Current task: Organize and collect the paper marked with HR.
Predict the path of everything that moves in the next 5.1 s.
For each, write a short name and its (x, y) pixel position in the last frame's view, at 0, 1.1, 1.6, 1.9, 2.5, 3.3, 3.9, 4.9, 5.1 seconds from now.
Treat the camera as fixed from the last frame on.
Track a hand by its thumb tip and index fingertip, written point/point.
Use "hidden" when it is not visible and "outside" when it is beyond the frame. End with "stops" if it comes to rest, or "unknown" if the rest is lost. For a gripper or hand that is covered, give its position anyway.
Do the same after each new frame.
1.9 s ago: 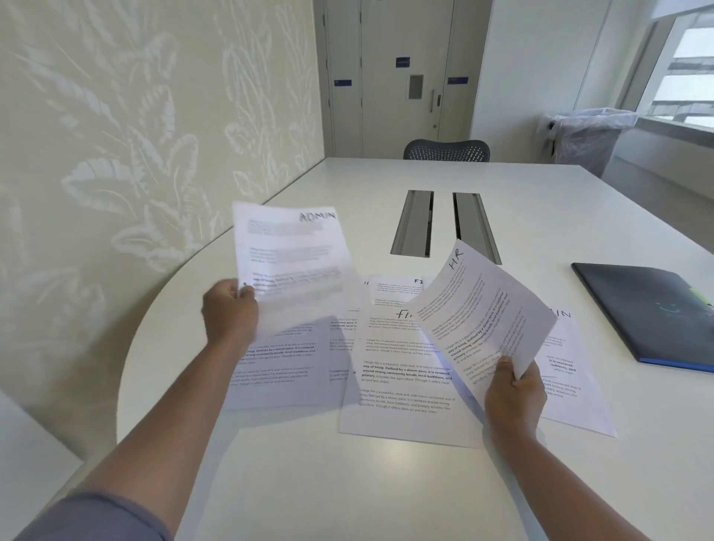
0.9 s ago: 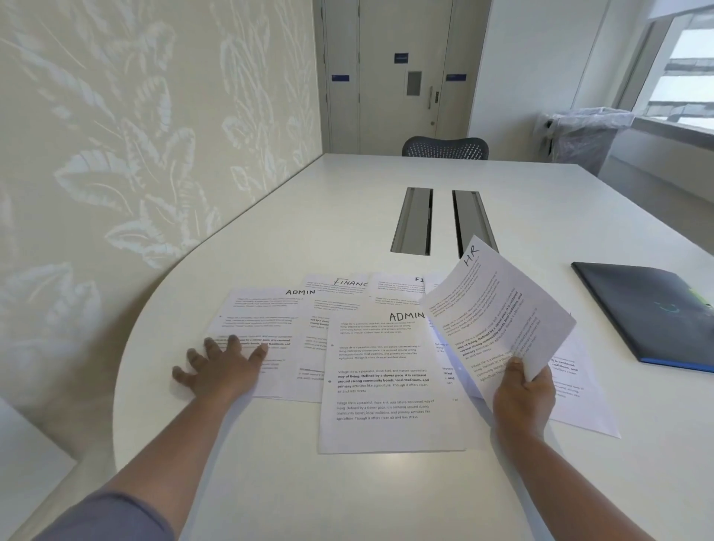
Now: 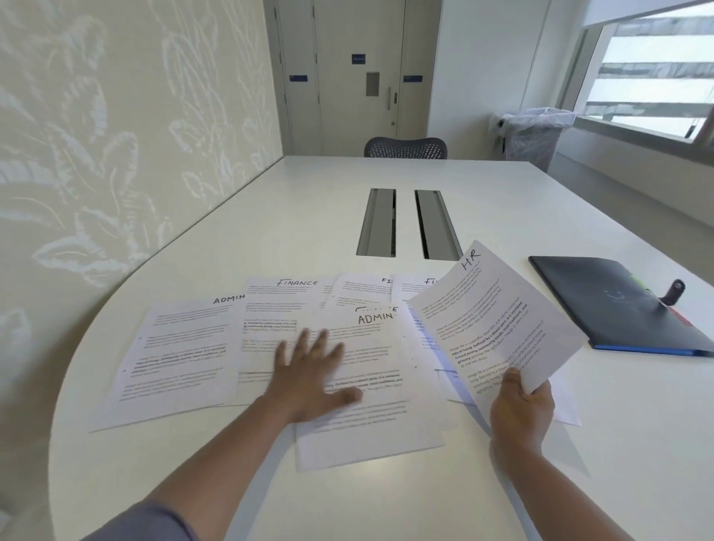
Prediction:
stack of HR papers: (494, 323) (449, 334) (448, 329) (453, 326) (459, 322) (479, 318) (493, 294) (414, 370) (414, 370)
sheet marked HR: hidden (343, 308) (330, 262) (312, 238) (321, 260) (373, 311) (392, 326) (385, 351) (373, 351)
sheet marked ADMIN: (363, 385) (282, 362) stops
sheet marked FINANCE: (426, 374) (432, 433) stops
left hand: (360, 390)/(338, 338) (343, 335)/(340, 337) (312, 286)/(312, 291) (271, 268)/(274, 285) (272, 258)/(272, 259) (336, 324)/(336, 318) (375, 345)/(374, 336) (356, 343)/(351, 325) (349, 345)/(343, 328)
right hand: (519, 372)/(519, 362) (492, 369)/(481, 376) (491, 369)/(479, 371) (495, 368)/(485, 375) (497, 369)/(488, 374) (497, 368)/(489, 367) (471, 370)/(481, 367) (465, 369)/(449, 365) (472, 365)/(461, 358)

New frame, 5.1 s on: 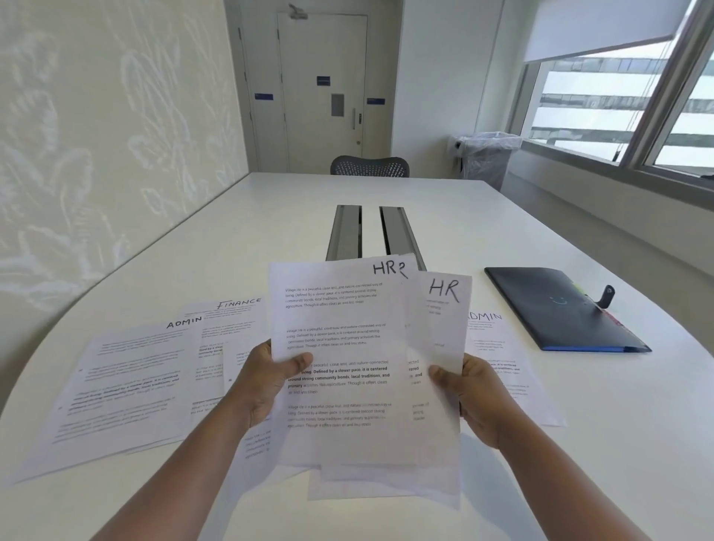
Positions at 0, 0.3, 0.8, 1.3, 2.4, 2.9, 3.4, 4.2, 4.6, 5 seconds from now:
stack of HR papers: (379, 379) (378, 365) (367, 382) (390, 332) (431, 356) stops
sheet marked HR: (340, 363) (346, 361) (352, 373) (388, 329) (431, 356) stops
sheet marked HR: hidden hidden hidden hidden hidden hidden hidden (479, 344) (490, 334) (514, 305)
sheet marked ADMIN: (504, 363) (504, 363) (504, 363) (504, 363) (517, 355) (495, 349) (491, 352) (498, 371) (496, 342) (496, 342)
left hand: (316, 358)/(310, 341) (322, 361)/(320, 344) (331, 359)/(330, 348) (362, 329)/(350, 310) (405, 370)/(403, 368) stops
right hand: (432, 370)/(423, 365) (427, 368)/(424, 355) (427, 361)/(406, 370) (446, 352)/(434, 337) (511, 393)/(516, 360) (493, 390)/(486, 365) (482, 377)/(499, 368) (490, 365)/(494, 362) (496, 348)/(518, 359) (570, 316)/(562, 318)

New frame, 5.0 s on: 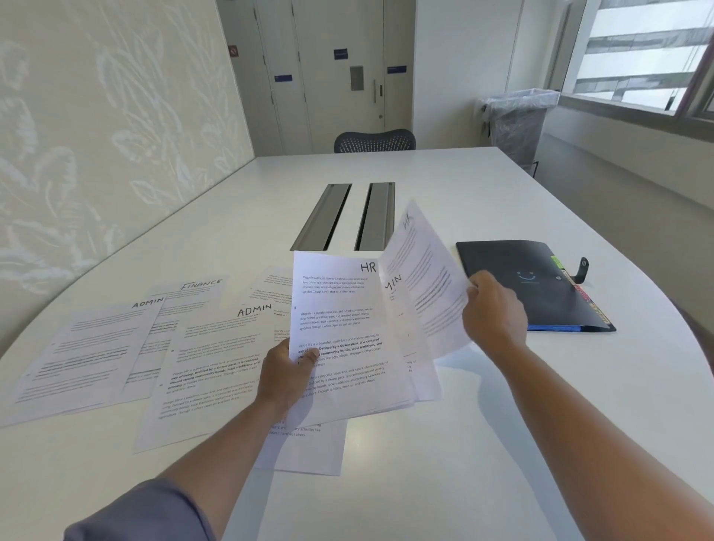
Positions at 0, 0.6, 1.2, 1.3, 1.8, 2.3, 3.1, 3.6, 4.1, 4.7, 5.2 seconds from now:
stack of HR papers: (344, 337) (318, 336) (338, 329) (338, 329) (334, 332) (355, 287) (351, 309) (356, 302) (352, 307) (319, 303) (314, 292)
sheet marked HR: (344, 337) (316, 336) hidden hidden hidden hidden hidden hidden hidden hidden hidden
sheet marked HR: (430, 281) (382, 289) (349, 311) (346, 312) (336, 327) (358, 287) (351, 309) (356, 302) (352, 307) (317, 303) (312, 292)
left hand: (313, 349)/(315, 347) (304, 344)/(312, 344) (302, 336)/(309, 346) (308, 336)/(310, 348) (310, 343)/(312, 342) (309, 318)/(316, 304) (336, 327)/(323, 305) (330, 329)/(321, 312) (332, 347)/(323, 328) (304, 353)/(302, 341) (286, 342)/(281, 332)
right hand: (487, 291)/(480, 294) (443, 320)/(434, 323) (400, 354)/(390, 349) (400, 358)/(388, 352) (398, 362)/(389, 346) (398, 325)/(409, 305) (381, 336)/(379, 318) (386, 348)/(384, 329) (380, 362)/(376, 342) (374, 381)/(371, 364) (382, 358)/(377, 346)

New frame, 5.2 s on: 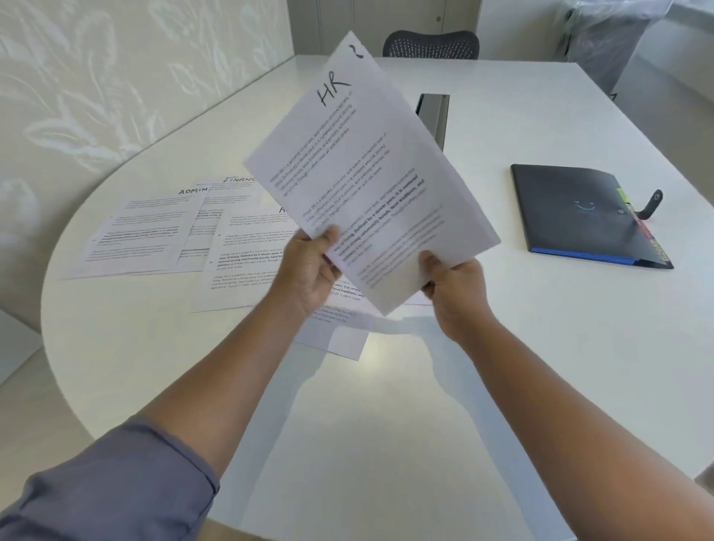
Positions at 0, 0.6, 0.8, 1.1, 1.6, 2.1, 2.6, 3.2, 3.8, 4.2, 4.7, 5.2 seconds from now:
stack of HR papers: (368, 181) (360, 220) (359, 237) (357, 228) (360, 233) (391, 207) (304, 212) (304, 231) (301, 226) (296, 232) (311, 228) (374, 262)
sheet marked HR: (366, 181) (360, 223) (359, 237) (357, 228) (360, 235) (391, 207) (301, 214) (296, 230) (275, 226) (278, 226) (273, 226) (358, 252)
left hand: (335, 229)/(331, 218) (270, 213)/(271, 198) (278, 232)/(280, 216) (280, 238)/(283, 221) (294, 263)/(296, 246) (298, 249)/(282, 237) (276, 244)/(281, 237) (265, 232)/(268, 222) (257, 231)/(265, 222) (257, 233)/(267, 224) (253, 236)/(264, 227) (335, 243)/(342, 234)
right hand: (427, 256)/(425, 243) (441, 225)/(432, 218) (425, 253)/(418, 240) (423, 260)/(416, 244) (424, 279)/(415, 264) (433, 269)/(430, 257) (345, 268)/(346, 255) (349, 245)/(358, 251) (388, 239)/(387, 226) (349, 232)/(350, 250) (360, 231)/(379, 236) (427, 241)/(434, 227)

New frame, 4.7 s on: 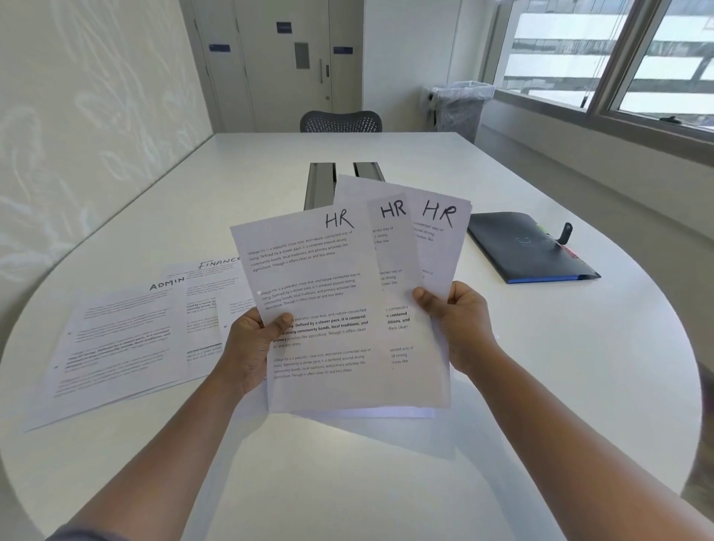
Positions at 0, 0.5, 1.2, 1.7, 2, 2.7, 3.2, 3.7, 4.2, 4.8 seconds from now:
stack of HR papers: (355, 301) (418, 321) (602, 300) (635, 251) (623, 244) (618, 240) (590, 204) (594, 230) (604, 261) (609, 260)
sheet marked HR: (316, 307) (402, 314) (591, 299) (626, 255) (619, 246) (618, 240) (590, 204) (594, 230) (604, 263) (609, 262)
left hand: (291, 320)/(294, 309) (374, 310)/(373, 301) (532, 299)/(483, 295) (593, 250)/(574, 238) (580, 247)/(574, 232) (587, 264)/(578, 256) (553, 243)/(543, 234) (535, 247)/(500, 242) (543, 271)/(544, 258) (555, 269)/(546, 256)
right hand: (413, 296)/(426, 297) (471, 294)/(466, 280) (638, 310)/(629, 291) (656, 269)/(651, 250) (640, 266)/(644, 247) (638, 279)/(634, 267) (676, 248)/(646, 239) (646, 260)/(647, 248) (652, 274)/(651, 263) (647, 278)/(647, 264)

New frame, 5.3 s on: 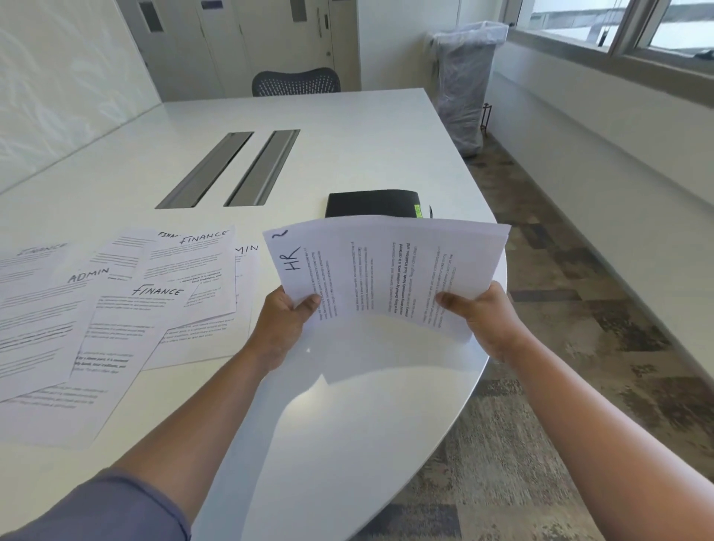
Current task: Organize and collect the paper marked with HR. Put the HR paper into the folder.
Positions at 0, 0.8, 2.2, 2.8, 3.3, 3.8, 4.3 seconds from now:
stack of HR papers: (385, 271) (460, 236) (511, 220) (499, 191) (459, 200) (452, 209) (454, 209)
sheet marked HR: (385, 273) (458, 236) (508, 219) (497, 191) (459, 200) (452, 209) (454, 209)
black and blue folder: (374, 205) (374, 205) (408, 201) (400, 199) (391, 189) (389, 185) (384, 184)
left hand: (316, 296)/(318, 282) (380, 228)/(356, 183) (375, 240)/(375, 263) (367, 242)/(369, 259) (375, 243)/(379, 253) stops
right hand: (438, 302)/(438, 281) (499, 268)/(499, 263) (521, 252)/(524, 242) (521, 221)/(522, 211) (483, 220)/(482, 219) stops

